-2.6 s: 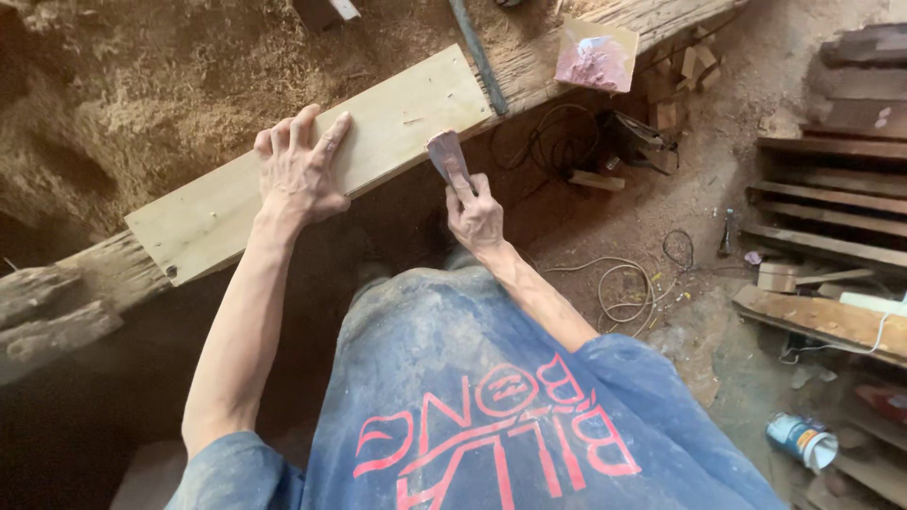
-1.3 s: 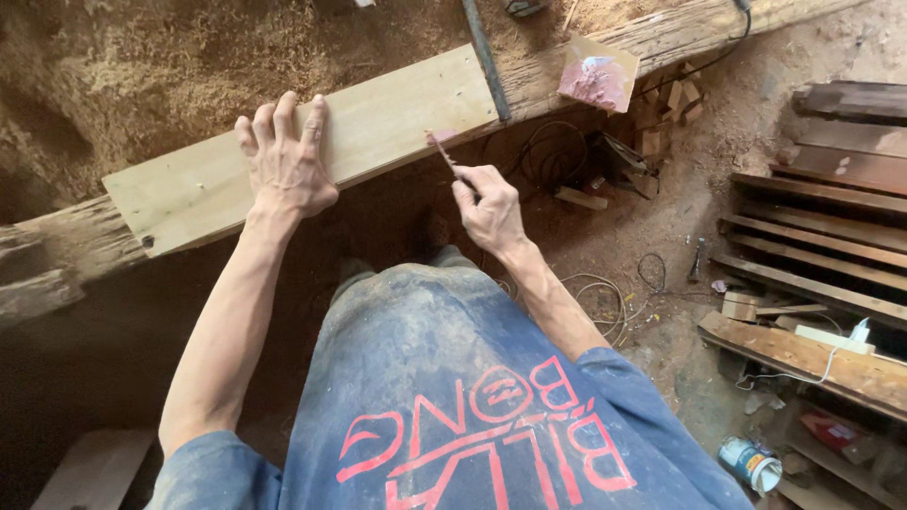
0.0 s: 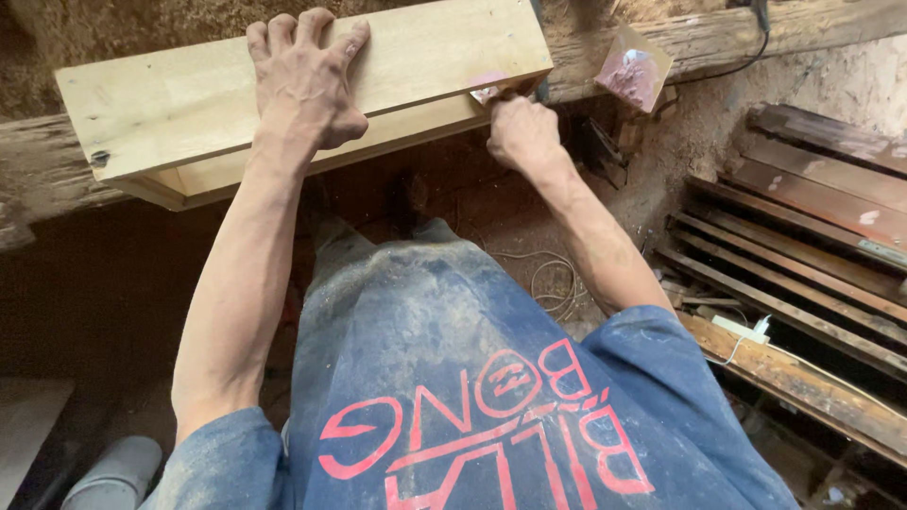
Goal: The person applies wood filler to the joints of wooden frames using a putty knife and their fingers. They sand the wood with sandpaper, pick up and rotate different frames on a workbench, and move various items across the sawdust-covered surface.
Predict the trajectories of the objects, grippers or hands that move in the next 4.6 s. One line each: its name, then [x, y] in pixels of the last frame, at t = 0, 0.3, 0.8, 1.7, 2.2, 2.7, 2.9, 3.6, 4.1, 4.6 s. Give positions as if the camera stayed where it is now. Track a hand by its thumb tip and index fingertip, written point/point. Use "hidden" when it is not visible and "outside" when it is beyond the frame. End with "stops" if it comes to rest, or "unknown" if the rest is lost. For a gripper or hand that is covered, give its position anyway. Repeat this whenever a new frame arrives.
pale wooden box frame: [305, 99] [311, 101] [312, 101] [317, 108] stops
putty knife: [496, 98] [503, 124] [497, 101] [509, 128] [508, 113] [505, 106] [500, 100] [505, 126] [490, 110] [509, 151]
right hand: [507, 129]/[510, 127] [520, 158]/[518, 143] [510, 143]/[509, 125] [528, 168]/[513, 134] [527, 147]/[514, 121] [530, 146]/[515, 119] [511, 132]/[510, 123] [528, 158]/[526, 145] [510, 149]/[498, 123] [531, 173]/[527, 161]

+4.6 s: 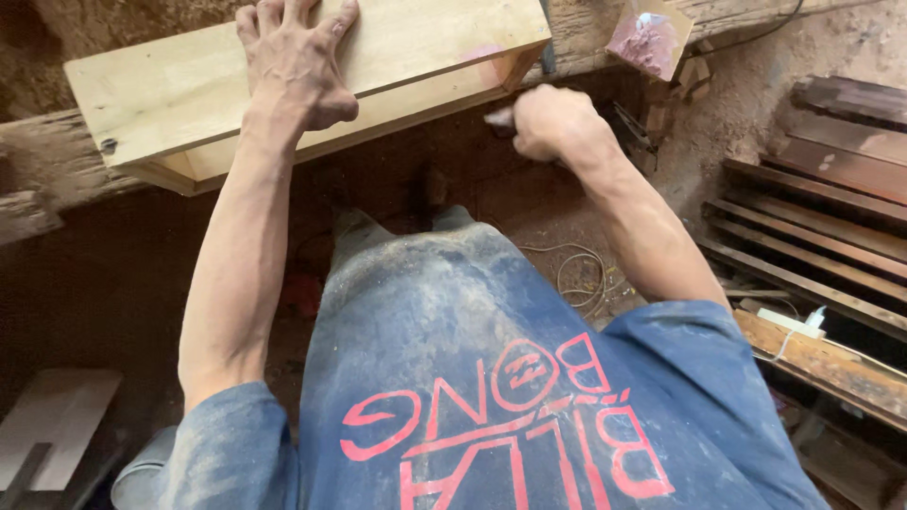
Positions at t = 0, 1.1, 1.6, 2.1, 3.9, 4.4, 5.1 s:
pale wooden box frame: [309, 82] [386, 56] [379, 82] hidden [407, 81] [401, 75] [393, 79]
putty knife: [506, 120] [561, 83] [438, 164] [288, 195] [344, 211] [357, 160] [382, 153]
left hand: [329, 110]/[349, 4] [322, 123]/[338, 19] [315, 135]/[314, 43] unknown
right hand: [528, 142]/[526, 131] [562, 120]/[567, 89] [472, 191]/[452, 163] [292, 217]/[278, 173] [368, 231]/[345, 207] [401, 193]/[358, 156] [406, 196]/[395, 162]

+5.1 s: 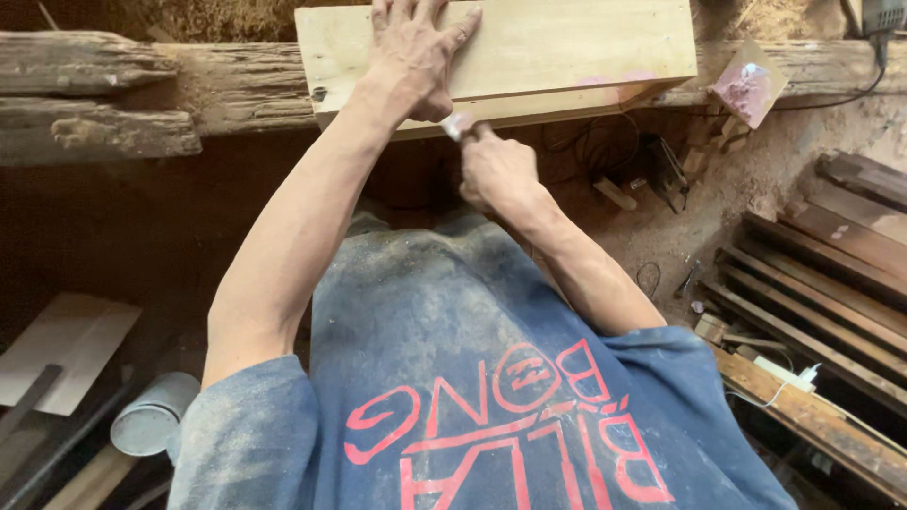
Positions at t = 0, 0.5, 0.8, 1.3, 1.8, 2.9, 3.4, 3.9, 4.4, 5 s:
pale wooden box frame: [496, 60] [499, 68] [497, 70] [493, 75] [492, 75] [501, 78] [366, 80] [348, 58] [405, 75] [405, 75]
putty knife: [462, 130] [491, 123] [503, 122] [494, 126] [508, 141] [558, 176] [598, 174] [609, 158] [765, 169] [778, 117]
left hand: [443, 117]/[477, 8] [436, 121]/[490, 11] [441, 117]/[492, 16] [451, 126]/[493, 19] [426, 112]/[489, 18] [437, 126]/[505, 46] [435, 130]/[485, 35] [442, 127]/[485, 29] [689, 131]/[718, 102] [703, 76]/[740, 53]
right hand: [476, 177]/[471, 142] [494, 172]/[496, 121] [514, 172]/[507, 118] [516, 143]/[491, 113] [541, 171]/[522, 143] [575, 194]/[558, 173] [601, 172]/[595, 154] [609, 140]/[610, 135] [751, 187]/[767, 166] [775, 129]/[763, 103]

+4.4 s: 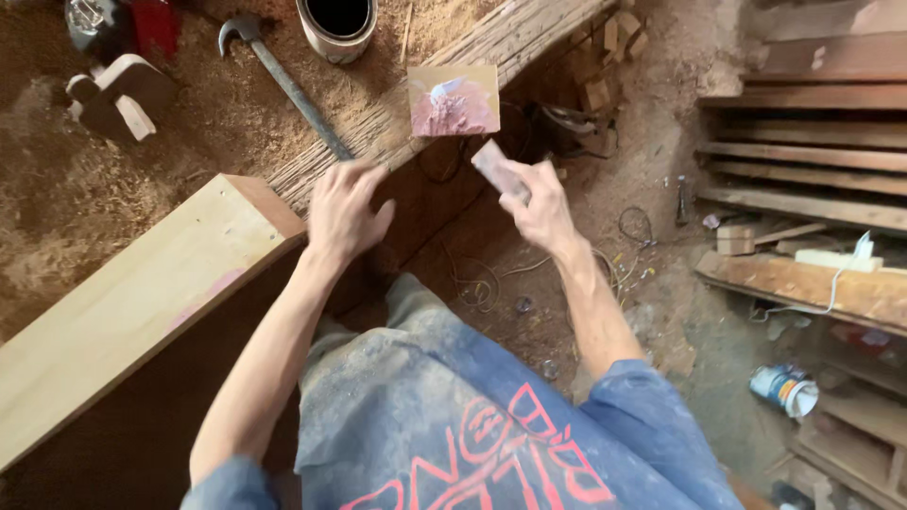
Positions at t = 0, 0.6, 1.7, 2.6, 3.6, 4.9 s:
pale wooden box frame: [128, 312] [128, 312] [128, 312] [129, 257] [129, 246] [119, 239]
putty knife: [506, 176] [507, 97] [393, 251] outside outside outside
left hand: [387, 203]/[381, 169] [416, 101]/[436, 54] [352, 289]/[340, 302] [43, 391]/outside [58, 385]/outside [44, 393]/outside
right hand: [506, 200]/[505, 172] [514, 109]/[480, 95] [382, 246]/[375, 225] [11, 442]/outside outside outside

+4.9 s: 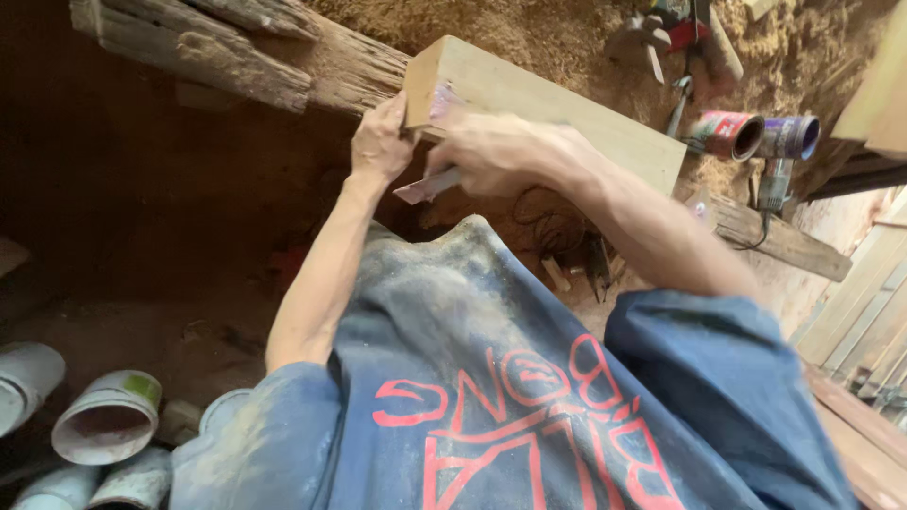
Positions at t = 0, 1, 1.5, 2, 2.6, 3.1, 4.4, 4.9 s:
pale wooden box frame: [546, 120] hidden hidden [562, 134] [576, 133] [569, 133] [562, 148] [646, 118]
putty knife: [432, 186] [509, 165] [534, 164] [565, 188] [489, 158] [516, 163] [593, 262] [626, 285]
right hand: [470, 175]/[443, 175] [524, 195]/[518, 179] [534, 167]/[515, 148] [573, 208]/[563, 188] [488, 177]/[492, 170] [510, 159]/[493, 144] [589, 272]/[580, 258] [623, 267]/[619, 266]

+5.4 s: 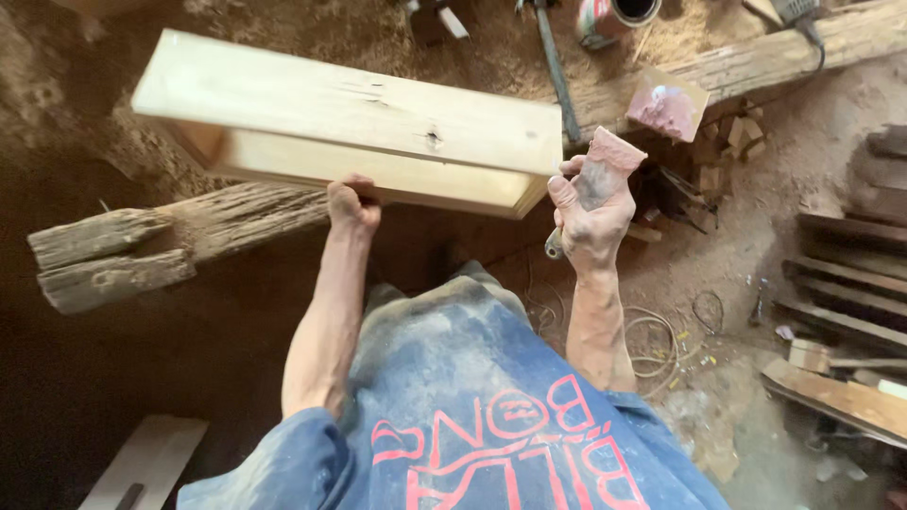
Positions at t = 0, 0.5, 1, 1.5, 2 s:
pale wooden box frame: [354, 125] [374, 157] [390, 167] [400, 166] [391, 175]
putty knife: [595, 184] [527, 250] [507, 213] [517, 173] [532, 202]
left hand: [362, 175]/[354, 183] [392, 195]/[390, 192] [427, 215]/[418, 220] [394, 209]/[422, 132] [387, 212]/[415, 149]
right hand: [555, 179]/[573, 166] [502, 241]/[513, 229] [497, 218]/[507, 196] [502, 193]/[531, 159] [534, 229]/[537, 208]

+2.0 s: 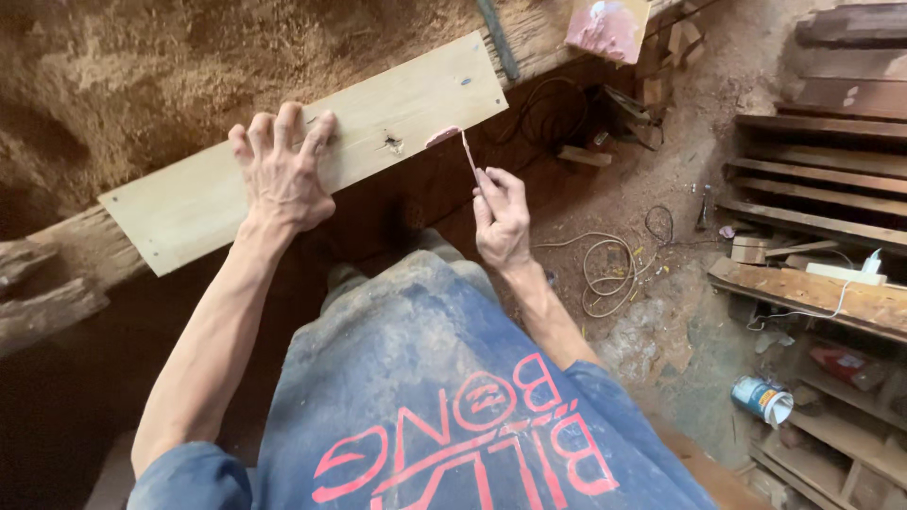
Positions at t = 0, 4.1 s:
putty knife: [473, 167] [476, 102]
right hand: [479, 197]/[479, 173] [480, 99]/[496, 105]

